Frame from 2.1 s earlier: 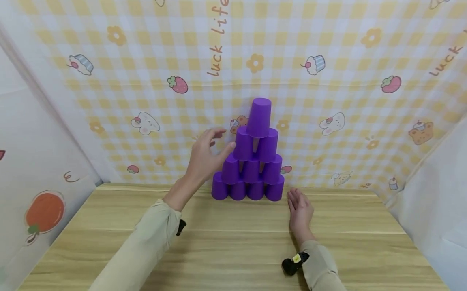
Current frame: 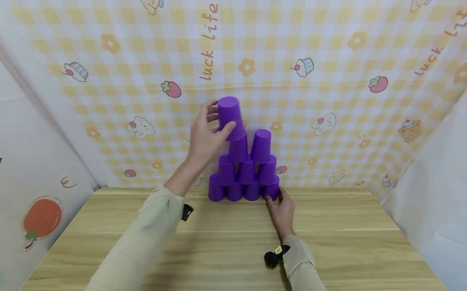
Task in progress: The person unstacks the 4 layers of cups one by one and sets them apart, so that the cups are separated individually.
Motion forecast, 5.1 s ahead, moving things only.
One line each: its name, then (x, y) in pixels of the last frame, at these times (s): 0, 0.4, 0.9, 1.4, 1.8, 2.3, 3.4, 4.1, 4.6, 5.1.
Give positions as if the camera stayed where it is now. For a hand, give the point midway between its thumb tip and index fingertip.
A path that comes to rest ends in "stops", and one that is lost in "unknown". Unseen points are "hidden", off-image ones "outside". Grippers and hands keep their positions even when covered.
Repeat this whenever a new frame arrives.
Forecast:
purple plastic cup: (231, 118) (183, 149) (166, 183) (166, 192) (174, 192) (183, 190) (180, 187) (179, 183) stops
left hand: (224, 111) (174, 144) (158, 180) (157, 190) (165, 191) (174, 188) (170, 182) (183, 156) (215, 141) (229, 136)

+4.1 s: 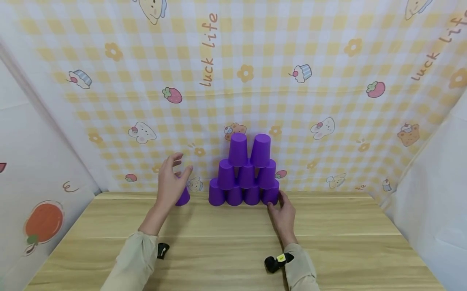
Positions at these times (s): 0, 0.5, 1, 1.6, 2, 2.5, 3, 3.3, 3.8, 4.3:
purple plastic cup: (239, 150) (239, 150) (239, 150) (239, 149) (236, 147) (222, 143) (205, 146) (195, 149) (177, 150) (160, 153)
left hand: (184, 160) (215, 146) (229, 140) (236, 138) (234, 136) (220, 134) (204, 136) (192, 139) (170, 141) (152, 144)

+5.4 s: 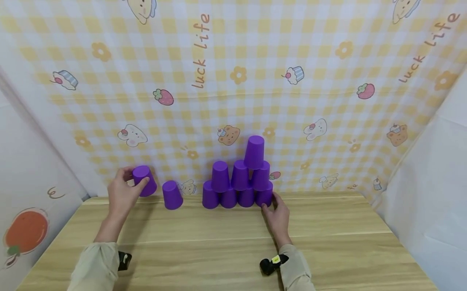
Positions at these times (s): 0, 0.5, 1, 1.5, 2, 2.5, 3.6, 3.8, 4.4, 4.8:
purple plastic cup: (144, 180) (152, 192) (155, 196) stops
left hand: (136, 175) (142, 187) (144, 191) (145, 191) (145, 190) (140, 177) (232, 144) (241, 141) (249, 141) (252, 144)

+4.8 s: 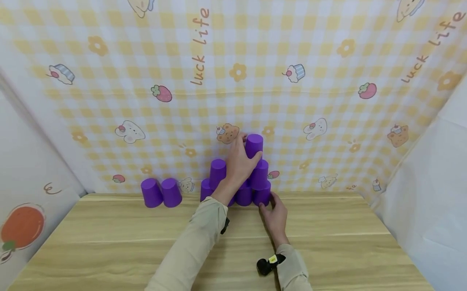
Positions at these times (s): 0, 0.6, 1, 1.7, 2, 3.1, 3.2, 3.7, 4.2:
purple plastic cup: (254, 150) (253, 145) (244, 144) (219, 142) (210, 146) (169, 157) (164, 158) (144, 162) (128, 170)
left hand: (251, 143) (252, 139) (242, 136) (215, 136) (204, 138) (162, 150) (156, 151) (136, 155) (119, 164)

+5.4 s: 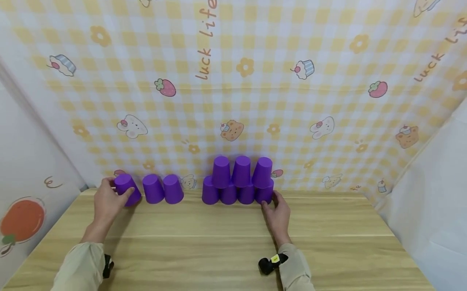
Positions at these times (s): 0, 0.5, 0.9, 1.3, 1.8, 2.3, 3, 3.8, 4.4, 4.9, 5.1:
left hand: (118, 185) (121, 186) (123, 185) (124, 185) (118, 181) (126, 159) (168, 151) (195, 156) (207, 160) (214, 167) (214, 167)

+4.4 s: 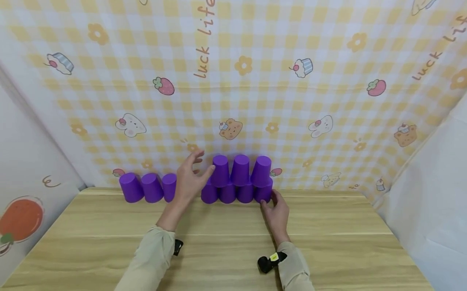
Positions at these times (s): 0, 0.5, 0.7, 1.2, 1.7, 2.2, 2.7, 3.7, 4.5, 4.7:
purple plastic cup: (220, 171) (221, 171) (220, 171) (220, 171) (219, 171) (209, 167) (189, 167) (157, 170) (122, 176) (113, 176)
left hand: (205, 159) (213, 166) (213, 166) (216, 165) (217, 165) (206, 162) (184, 162) (150, 164) (114, 171) (103, 172)

